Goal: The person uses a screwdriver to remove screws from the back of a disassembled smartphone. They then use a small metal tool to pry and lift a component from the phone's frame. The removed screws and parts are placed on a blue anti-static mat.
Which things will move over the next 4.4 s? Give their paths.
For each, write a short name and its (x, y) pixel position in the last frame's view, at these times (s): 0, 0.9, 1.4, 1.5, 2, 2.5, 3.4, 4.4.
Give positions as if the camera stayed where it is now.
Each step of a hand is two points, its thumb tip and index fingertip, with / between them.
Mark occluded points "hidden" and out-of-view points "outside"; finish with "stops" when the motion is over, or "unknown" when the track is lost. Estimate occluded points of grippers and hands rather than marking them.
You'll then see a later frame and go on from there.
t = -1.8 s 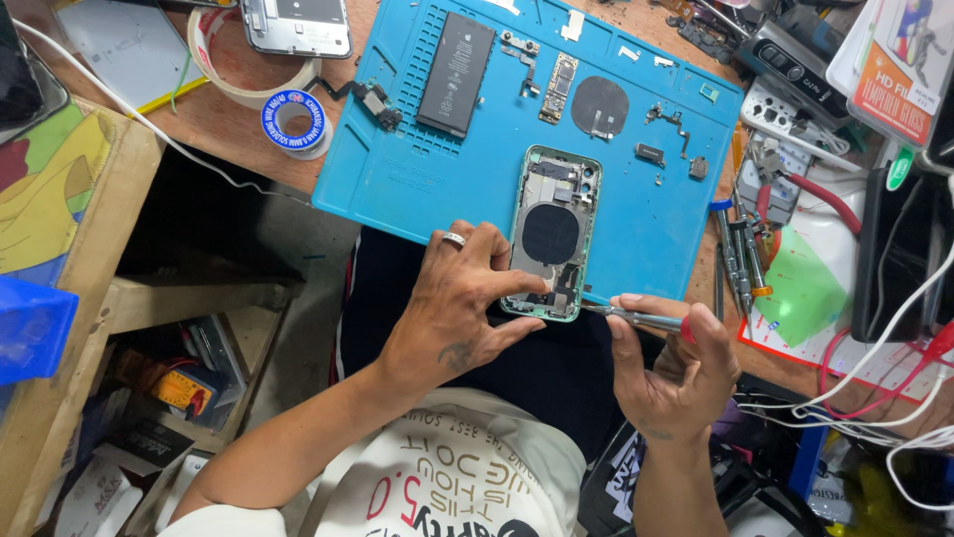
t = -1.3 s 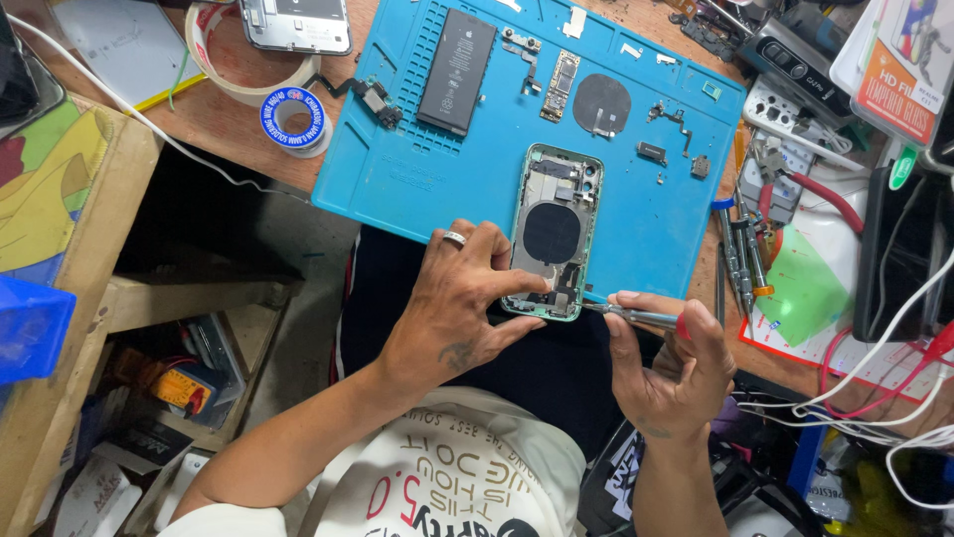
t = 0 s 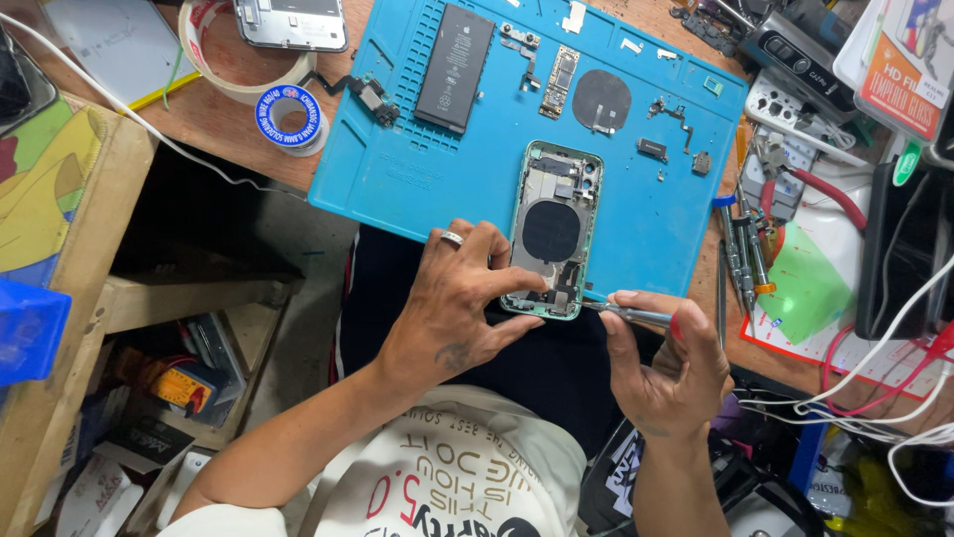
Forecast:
silver precision screwdriver with red cap: (635, 313) (623, 322) (626, 320) (622, 326) (624, 320) (625, 323) (644, 316) (772, 322)
left hand: (540, 331)/(539, 289) (540, 328)/(538, 290) (539, 333)/(536, 292) (538, 331)/(537, 291) (541, 328)/(536, 289) (540, 328)/(536, 289) (545, 335)/(537, 283) (656, 258)/(648, 260)
right hand: (610, 318)/(690, 295) (612, 334)/(654, 327) (636, 331)/(675, 307) (600, 348)/(659, 330) (631, 329)/(660, 303) (610, 339)/(665, 318) (648, 321)/(711, 301) (781, 332)/(878, 329)

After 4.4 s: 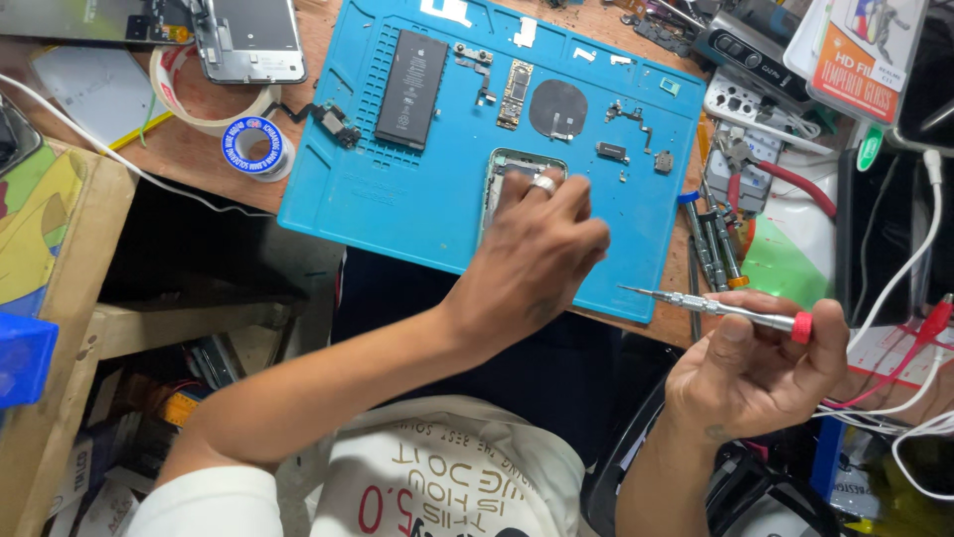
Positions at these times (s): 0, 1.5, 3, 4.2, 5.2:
silver precision screwdriver with red cap: (721, 309) (724, 322) (552, 330) (525, 323) (530, 328)
left hand: (598, 253)/(590, 256) (614, 192)/(640, 186) (491, 328)/(483, 305) stops
right hand: (731, 318)/(823, 308) (740, 328)/(824, 321) (557, 334)/(594, 317) (534, 330)/(559, 304) (553, 340)/(573, 316)

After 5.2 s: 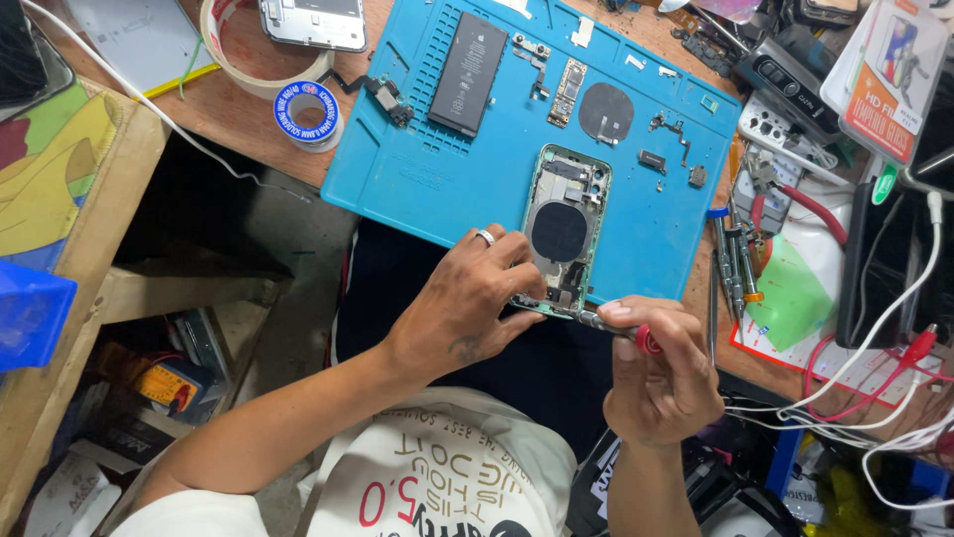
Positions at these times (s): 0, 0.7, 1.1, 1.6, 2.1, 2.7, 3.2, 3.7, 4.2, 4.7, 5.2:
silver precision screwdriver with red cap: (599, 322) (605, 323) (616, 321) (653, 326) (734, 327) (750, 336) (752, 339) (783, 351) (764, 343) (765, 343) (724, 334)
left hand: (538, 322)/(534, 298) (539, 321)/(533, 299) (546, 327)/(534, 299) (565, 315)/(562, 295) (615, 270)/(606, 272) (666, 219)/(668, 223) (645, 220)/(653, 215) (652, 362)/(634, 366) (609, 288)/(644, 245) (635, 381)/(638, 381) (570, 327)/(541, 311)
right hand: (620, 336)/(649, 314) (600, 350)/(652, 321) (624, 331)/(675, 317) (661, 331)/(731, 317) (744, 336)/(815, 336) (766, 345)/(829, 343) (768, 350)/(828, 348) (808, 364)/(876, 364) (786, 354)/(850, 352) (786, 354)/(855, 351) (738, 340)/(810, 337)

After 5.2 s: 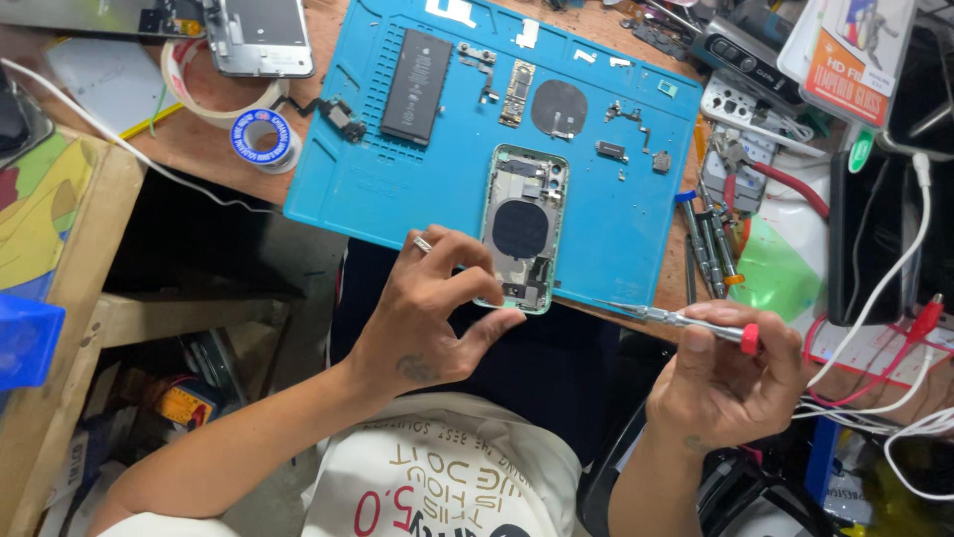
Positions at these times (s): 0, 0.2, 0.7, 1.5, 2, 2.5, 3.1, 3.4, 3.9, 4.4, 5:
silver precision screwdriver with red cap: (680, 321) (621, 324) (529, 317) (504, 314) (506, 319) (509, 323) (509, 323) (518, 319) (522, 317) (532, 311) (534, 311)
left hand: (521, 324)/(490, 309) (504, 335)/(490, 283) (492, 324)/(477, 298) (488, 319)/(477, 299) (490, 323)/(477, 301) (491, 323)/(476, 301) stops
right hand: (694, 326)/(765, 316) (634, 328)/(695, 313) (544, 322)/(572, 309) (519, 317)/(528, 298) (503, 337)/(524, 318) (515, 336)/(535, 327) (509, 350)/(536, 334) (537, 326)/(554, 310) (522, 331)/(555, 312) (532, 320)/(577, 294) (533, 321)/(582, 295)

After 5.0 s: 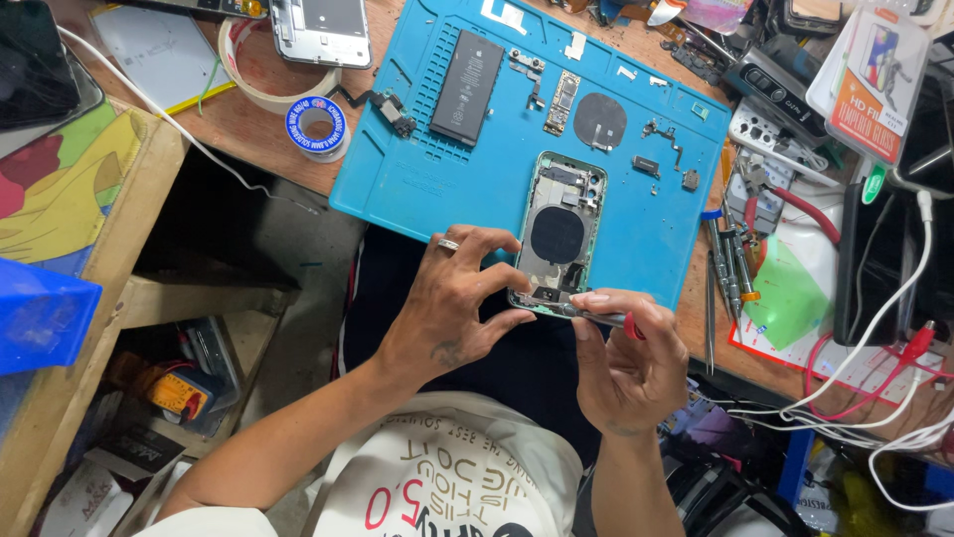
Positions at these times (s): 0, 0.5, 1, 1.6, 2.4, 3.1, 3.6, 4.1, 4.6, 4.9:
silver precision screwdriver with red cap: (587, 313) (575, 309) (561, 311) (571, 308) (570, 310) (586, 302) (598, 306) (740, 321) (761, 331) (761, 333)
left hand: (532, 323)/(518, 293) (529, 324)/(518, 285) (530, 324)/(518, 285) (531, 324)/(518, 265) (531, 323)/(520, 268) (531, 329)/(518, 276) (531, 306)/(526, 292) (618, 270)/(616, 256) (648, 200)/(647, 208) (652, 206)/(649, 211)
right hand: (580, 323)/(644, 300) (566, 319)/(623, 299) (543, 319)/(587, 303) (579, 315)/(599, 290) (562, 325)/(600, 301) (586, 312)/(635, 284) (604, 312)/(659, 286) (749, 325)/(837, 329) (768, 336)/(851, 337) (769, 336)/(847, 337)

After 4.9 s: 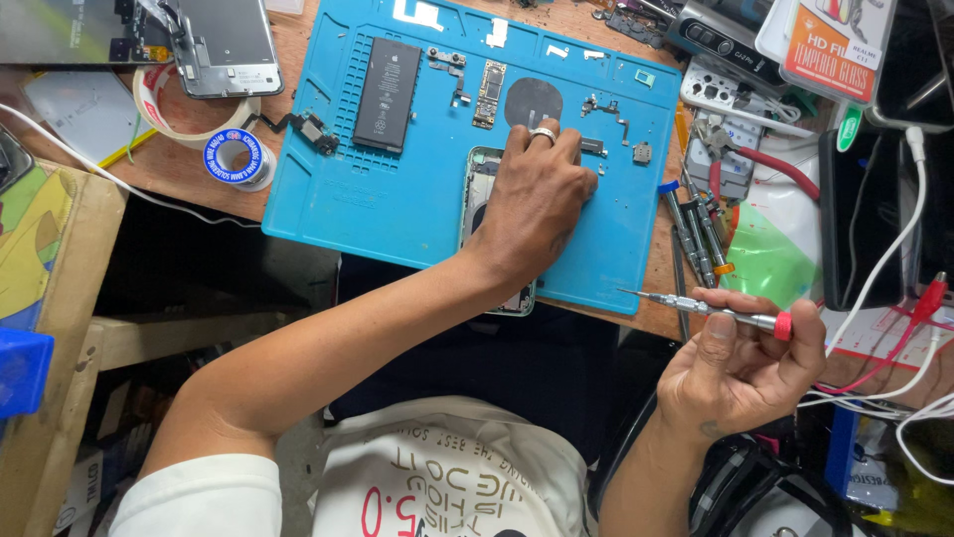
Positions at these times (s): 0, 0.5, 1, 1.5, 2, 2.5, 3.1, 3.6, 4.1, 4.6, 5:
silver precision screwdriver with red cap: (711, 310) (715, 314) (553, 314) (480, 310) (472, 310) (461, 312) (438, 312) (458, 315) (444, 319) (470, 313) (479, 307)
left hand: (582, 189)/(582, 195) (548, 181)/(583, 179) (470, 342)/(449, 263) (457, 329)/(442, 275) stops
right hand: (720, 312)/(800, 306) (722, 316)/(810, 308) (560, 318)/(606, 301) (486, 312)/(502, 294) (480, 313)/(488, 297) (463, 314)/(470, 305) (432, 336)/(436, 312) (461, 318)/(467, 298) (435, 345)/(457, 320) (476, 316)/(489, 291) (482, 313)/(504, 290)

